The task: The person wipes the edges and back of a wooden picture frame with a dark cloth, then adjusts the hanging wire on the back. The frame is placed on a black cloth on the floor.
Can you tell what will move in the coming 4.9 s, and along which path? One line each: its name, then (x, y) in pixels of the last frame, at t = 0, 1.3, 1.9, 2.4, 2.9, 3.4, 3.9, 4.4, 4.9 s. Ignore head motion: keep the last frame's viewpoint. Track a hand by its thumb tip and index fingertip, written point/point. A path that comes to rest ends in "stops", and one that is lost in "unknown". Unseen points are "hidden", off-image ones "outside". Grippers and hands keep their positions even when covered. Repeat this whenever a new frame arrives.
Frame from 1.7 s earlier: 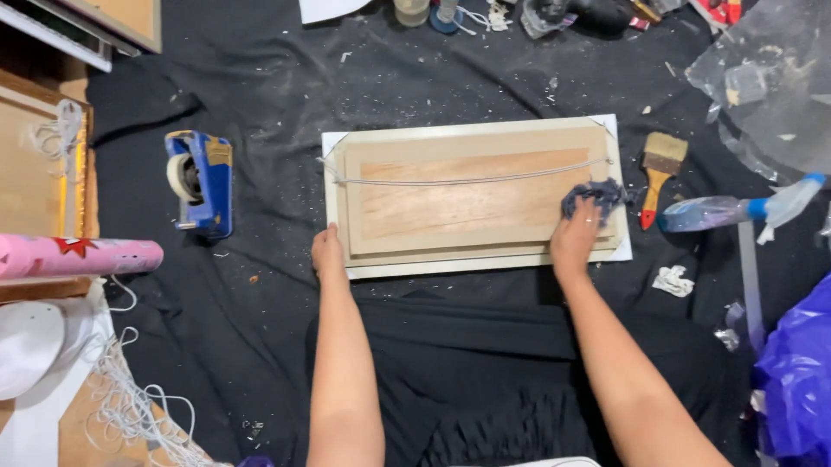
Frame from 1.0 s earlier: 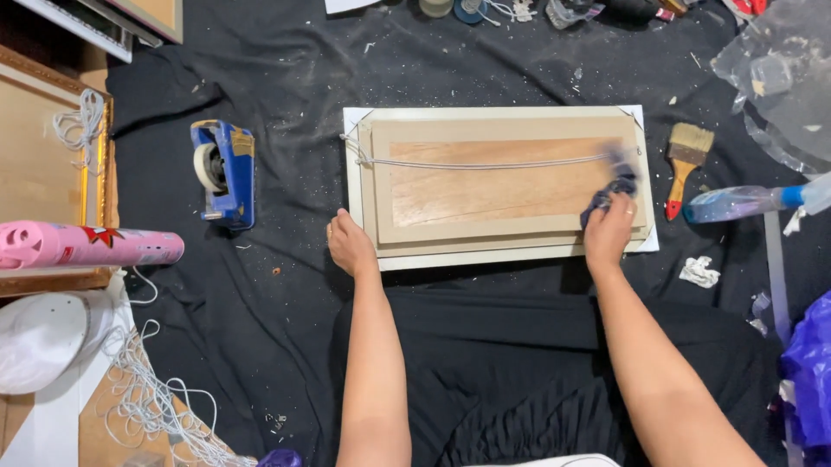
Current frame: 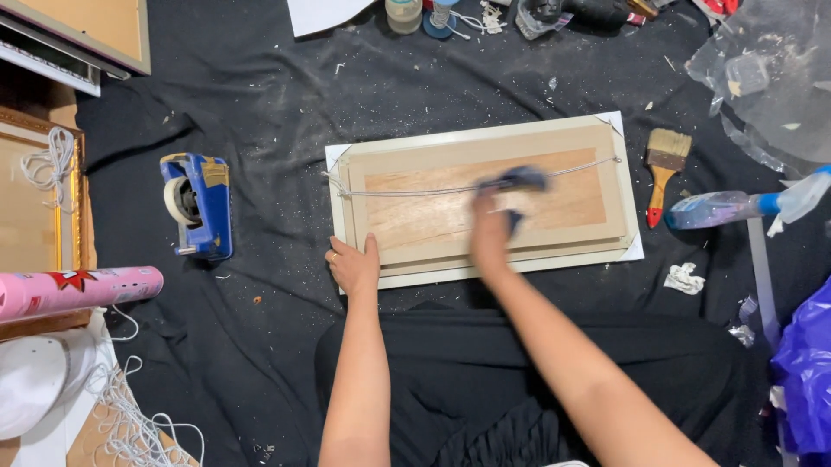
dark blue cloth: (517, 189) (403, 191) (573, 195) (569, 203) (569, 203) (569, 203) (569, 203) (481, 205) (554, 160)
left hand: (372, 236)/(333, 240) (434, 245)/(404, 212) (449, 211)/(448, 192) (449, 192)/(443, 196) (452, 199)/(445, 202) (451, 201)/(445, 200) (450, 213)/(431, 182) (406, 217)/(379, 201) (386, 213)/(365, 205)
right hand: (480, 212)/(473, 206) (381, 210)/(374, 199) (585, 221)/(580, 202) (494, 225)/(492, 221) (459, 202)/(462, 188) (498, 188)/(498, 189) (618, 214)/(668, 183) (464, 238)/(452, 226) (522, 160)/(519, 151)

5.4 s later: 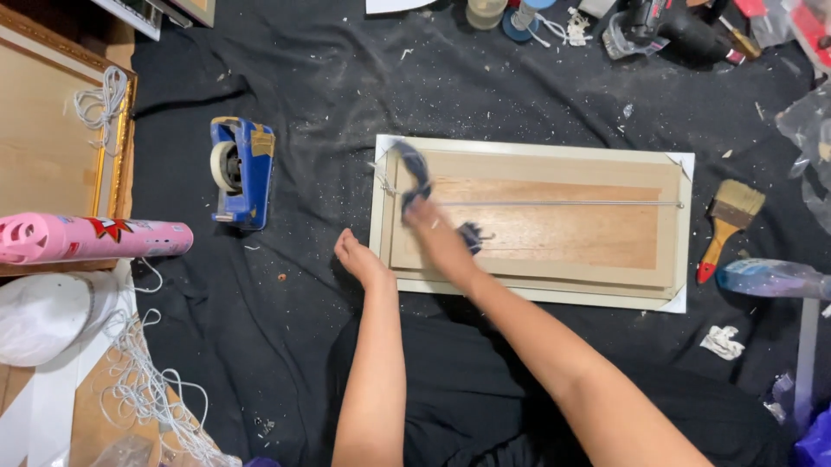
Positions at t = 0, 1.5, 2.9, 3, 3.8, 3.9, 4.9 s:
white wooden picture frame: (531, 222) (535, 224) (528, 224) (525, 224) (519, 223) (518, 225) (519, 205)
dark blue cloth: (426, 195) (518, 255) (593, 202) (620, 212) (719, 236) (690, 279) (580, 301)
white hanging wire: (530, 202) (534, 195) (548, 200) stops
left hand: (348, 234)/(347, 229) (391, 191)/(387, 186) (376, 232)/(368, 230) (374, 232)/(367, 231) (385, 223)/(367, 229) (383, 223)/(365, 230) (369, 226)/(375, 245)
right hand: (416, 236)/(402, 219) (552, 262)/(546, 246) (624, 216)/(619, 198) (660, 216)/(663, 198) (704, 237)/(702, 225) (730, 262)/(732, 249) (610, 256)/(612, 259)

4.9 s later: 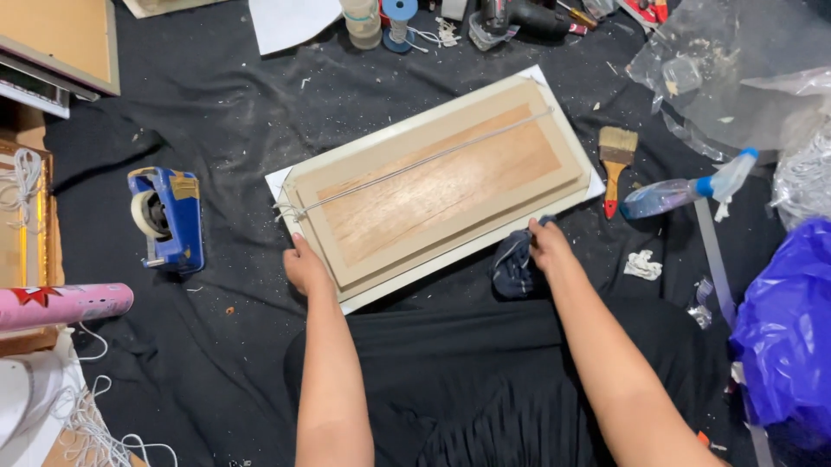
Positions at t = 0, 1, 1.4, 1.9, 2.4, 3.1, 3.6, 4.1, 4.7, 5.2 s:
white wooden picture frame: (436, 188) (481, 168) (487, 167) (487, 157) stops
dark blue cloth: (517, 262) (540, 234) (568, 242) (514, 270) stops
white hanging wire: (426, 161) (426, 161) (426, 161) (451, 161) (453, 151) stops
left hand: (296, 234)/(309, 253) (368, 242)/(379, 253) (379, 260)/(382, 266) (369, 247)/(363, 238) (384, 233)/(375, 228) (371, 232)/(372, 224) (371, 231)/(374, 232) (370, 231)/(372, 231) (381, 242)/(372, 233) (381, 240)/(378, 233)
right hand: (529, 214)/(534, 217) (564, 169)/(583, 171) (608, 225)/(604, 206) (447, 251)/(435, 243) (411, 250)/(408, 249) (409, 250)/(407, 250) (385, 229)/(378, 216) (379, 234)/(372, 228) (385, 235)/(383, 231) (384, 236)/(383, 230)

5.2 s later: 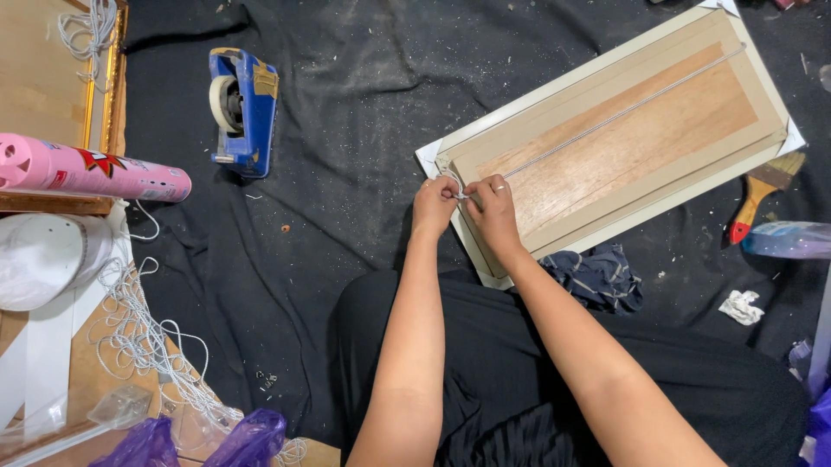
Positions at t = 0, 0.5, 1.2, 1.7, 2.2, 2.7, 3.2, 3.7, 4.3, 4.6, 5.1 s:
left hand: (457, 202)/(457, 193) (456, 192)/(457, 187) (448, 182)/(450, 177) (456, 193)/(452, 193) (457, 192)/(454, 187) (453, 190)/(450, 190) (450, 193)/(450, 191) (445, 192)/(449, 188) (452, 193)/(451, 189) (450, 192)/(450, 189) (444, 192)/(443, 191)
right hand: (467, 201)/(470, 194) (471, 200)/(475, 186) (464, 195)/(468, 182) (464, 195)/(468, 183) (476, 195)/(471, 181) (498, 180)/(491, 173) (465, 195)/(457, 186) (464, 195)/(466, 195) (457, 200)/(461, 197) stops

